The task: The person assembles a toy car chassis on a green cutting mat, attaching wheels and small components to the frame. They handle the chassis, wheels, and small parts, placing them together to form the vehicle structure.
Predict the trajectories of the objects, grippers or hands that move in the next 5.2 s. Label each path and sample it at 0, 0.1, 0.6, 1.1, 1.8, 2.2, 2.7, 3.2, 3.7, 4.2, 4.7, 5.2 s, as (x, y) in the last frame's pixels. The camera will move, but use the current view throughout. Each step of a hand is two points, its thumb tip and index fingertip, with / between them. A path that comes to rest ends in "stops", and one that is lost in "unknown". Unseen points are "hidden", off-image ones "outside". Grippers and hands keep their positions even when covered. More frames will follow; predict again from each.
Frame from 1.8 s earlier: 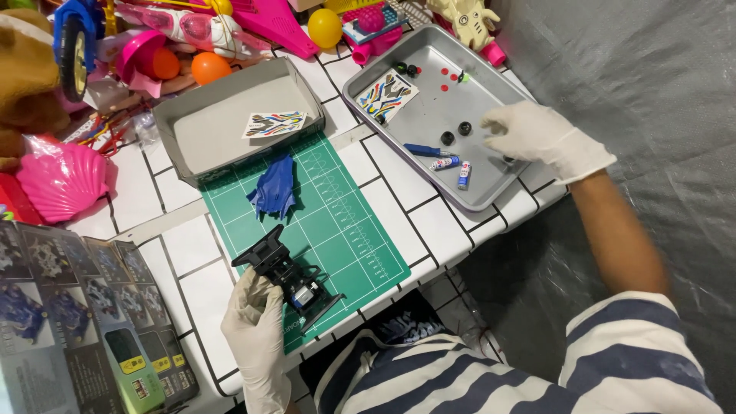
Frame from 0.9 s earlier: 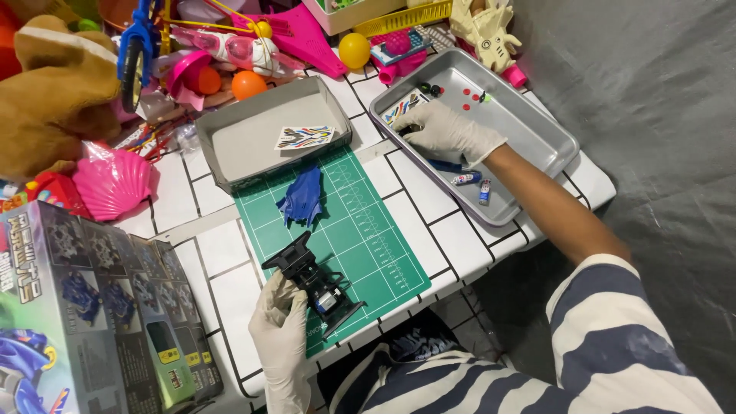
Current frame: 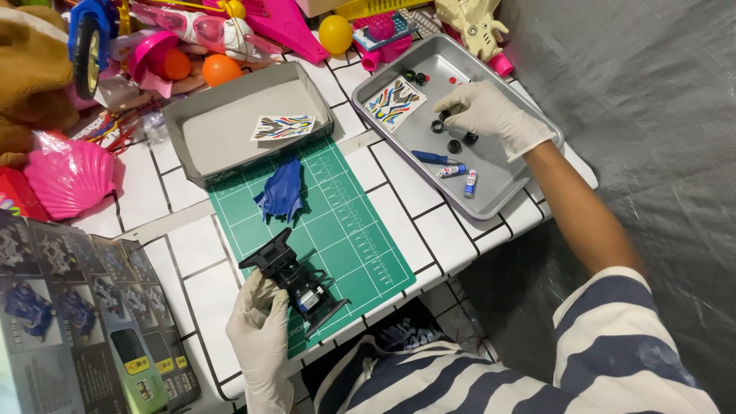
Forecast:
black toy wheel: (438, 124) (438, 125) (438, 125) (438, 126) (437, 129) (437, 127) (437, 130) (439, 131) (438, 131) (439, 132) (433, 100) (448, 124)
right hand: (451, 124)/(434, 110) (444, 123)/(433, 112) (444, 127)/(431, 119) (440, 130)/(431, 121) (444, 129)/(441, 134) (440, 132)/(432, 124) (441, 132)/(431, 125) (451, 127)/(438, 128) (450, 126)/(442, 133) (444, 130)/(436, 133) (445, 91)/(435, 99) (444, 113)/(458, 117)

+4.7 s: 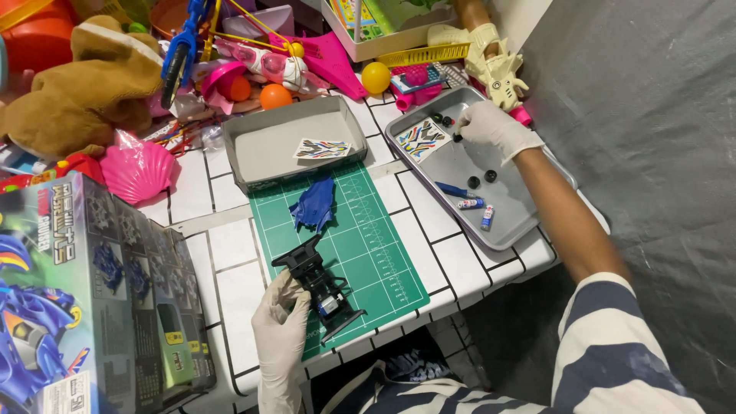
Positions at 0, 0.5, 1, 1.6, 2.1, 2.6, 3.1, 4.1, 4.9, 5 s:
black toy wheel: (457, 137) (469, 158) hidden hidden hidden (456, 173) stops
black toy wheel: (436, 116) (436, 116) (436, 116) (436, 116) (436, 116) (436, 116) (439, 110) (492, 165) stops
small black wheel hub: (447, 121) (447, 121) (447, 121) (447, 121) (447, 121) hidden hidden (506, 153) (499, 159) (498, 160)
right hand: (468, 129)/(459, 136) (466, 148)/(478, 152) (462, 176)/(467, 175) (459, 180)/(465, 176) (462, 178)/(452, 129) (450, 121)/(442, 112) (441, 118)/(431, 112) (504, 160)/(497, 153) (498, 166)/(493, 151) (497, 169)/(491, 154)

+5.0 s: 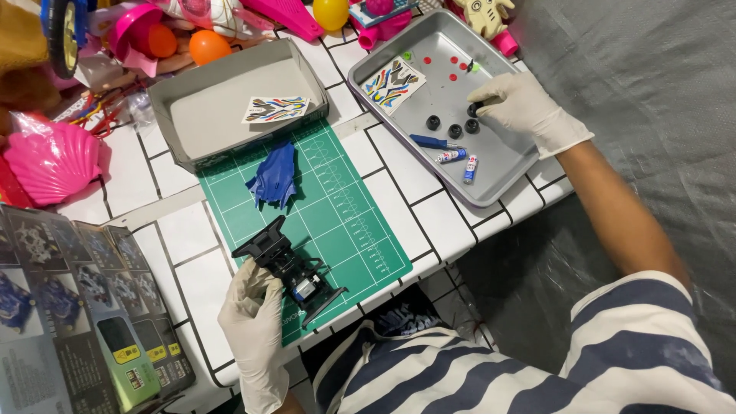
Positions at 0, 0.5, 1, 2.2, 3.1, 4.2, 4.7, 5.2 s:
black toy car chassis: (290, 269) (288, 271) (285, 275) (285, 274) (285, 287) (290, 276) (296, 262) (289, 249)
left hand: (277, 282)/(249, 260) (276, 282)/(248, 262) (274, 279)/(248, 263) (274, 281)/(248, 262) (272, 282)/(244, 267) (277, 283)/(247, 263) (279, 264)/(254, 245) (304, 240)/(286, 247)
right hand: (477, 114)/(470, 97) (477, 110)/(469, 103) (474, 115)/(469, 108) (447, 67)/(441, 78) (431, 77)/(435, 88) (484, 22)/(470, 61) (488, 23)/(468, 61) (495, 27)/(464, 56)

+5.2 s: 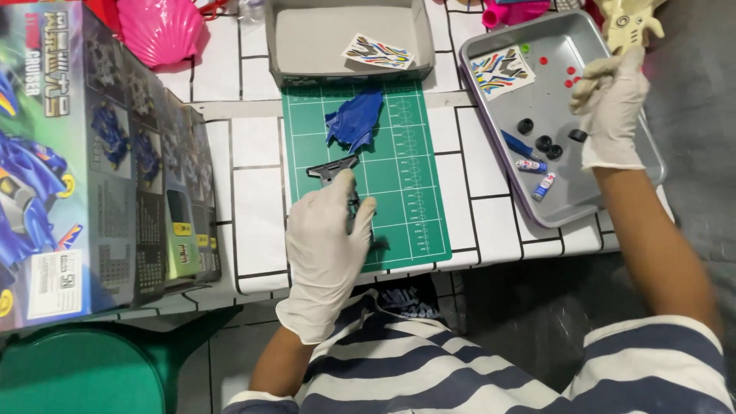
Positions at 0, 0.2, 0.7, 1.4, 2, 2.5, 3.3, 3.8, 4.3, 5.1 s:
black toy wheel: (577, 136) (553, 131) (483, 147) (364, 204) (355, 209) (358, 219) (368, 225) (376, 227) (371, 213) (411, 195)
thin metal axle rod: hidden hidden hidden hidden hidden (373, 225) (378, 229) (386, 230) (382, 212) (404, 172)
left hand: (370, 195)/(352, 195) (465, 191)/(445, 172) (496, 155)/(499, 140) (377, 214)/(364, 182) (367, 221)/(346, 184) (374, 229)/(349, 202) (377, 232)/(358, 214) (377, 229)/(376, 225) (370, 217)/(370, 197) (318, 230)/(352, 188)
right hand: (643, 51)/(592, 71) (619, 37)/(568, 56) (646, 40)/(591, 72) (535, 89)/(529, 87) (564, 100)/(562, 78) (403, 222)/(379, 218) (399, 234)/(381, 225) (412, 233)/(388, 229) (405, 202)/(389, 205) (406, 196)/(396, 186)

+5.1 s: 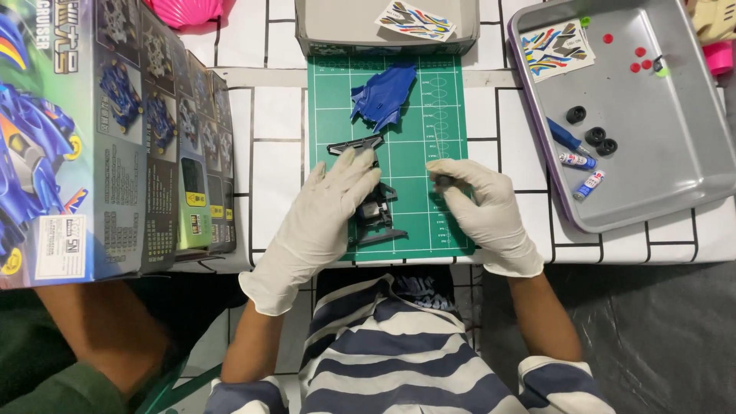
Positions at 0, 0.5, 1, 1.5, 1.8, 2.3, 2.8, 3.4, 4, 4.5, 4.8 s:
black toy car chassis: (366, 193) (347, 196) (350, 182) stops
black toy wheel: (443, 182) (446, 193) (408, 237) (398, 225) (395, 221) (390, 213) (385, 206) stops
thin metal axle rod: (438, 155) (437, 163) (391, 213) (384, 202) (379, 193) stops
small green gear: (662, 71) (662, 71) (662, 71) (662, 71) (662, 71) (662, 71) (662, 71) (662, 71) (669, 69) (601, 70) (546, 70)
left hand: (340, 209)/(379, 168) (372, 233)/(348, 165) (375, 202)/(352, 159) (378, 202)/(352, 160) (381, 205)/(350, 160) (379, 203)/(350, 160) (374, 195)/(350, 160) (378, 195)/(350, 169) (377, 197)/(353, 169) (373, 197)/(350, 172) (372, 197)/(344, 169)
right hand: (437, 182)/(427, 171) (440, 197)/(436, 178) (403, 232)/(394, 234) (394, 221)/(385, 221) (386, 215)/(377, 209) (386, 203)/(375, 198) (381, 200)/(373, 192) (578, 77)/(569, 65) (682, 81)/(666, 75) (681, 65)/(680, 80) (554, 75)/(542, 69)

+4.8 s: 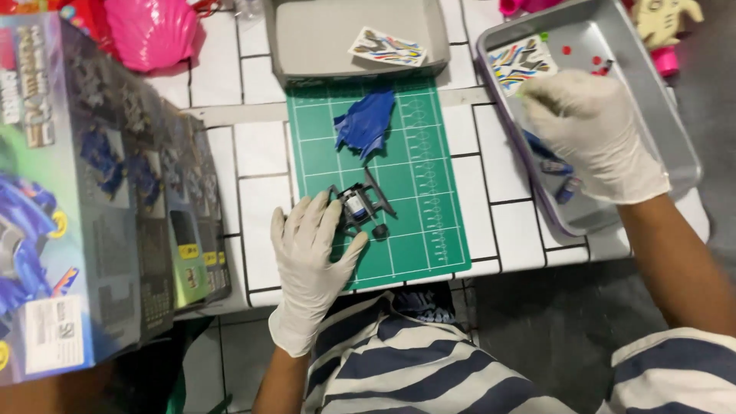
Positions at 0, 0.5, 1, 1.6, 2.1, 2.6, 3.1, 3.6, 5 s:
small green gear: (520, 95) hidden hidden (344, 192) (352, 187) (354, 186) hidden hidden hidden
left hand: (368, 228)/(337, 204) (364, 231)/(332, 201) (363, 231)/(332, 199) (360, 228)/(333, 192) (344, 191)/(350, 190) (344, 192)/(354, 188) (346, 192)/(355, 187) (352, 197)/(354, 187) (365, 234)/(344, 177)
right hand: (527, 98)/(516, 93) (356, 182)/(352, 182) (361, 191)/(365, 193) (401, 213)/(380, 200) (372, 235)/(368, 220) (371, 233)/(370, 221) (369, 230)/(371, 217) (367, 232)/(373, 216) (367, 233)/(383, 220)

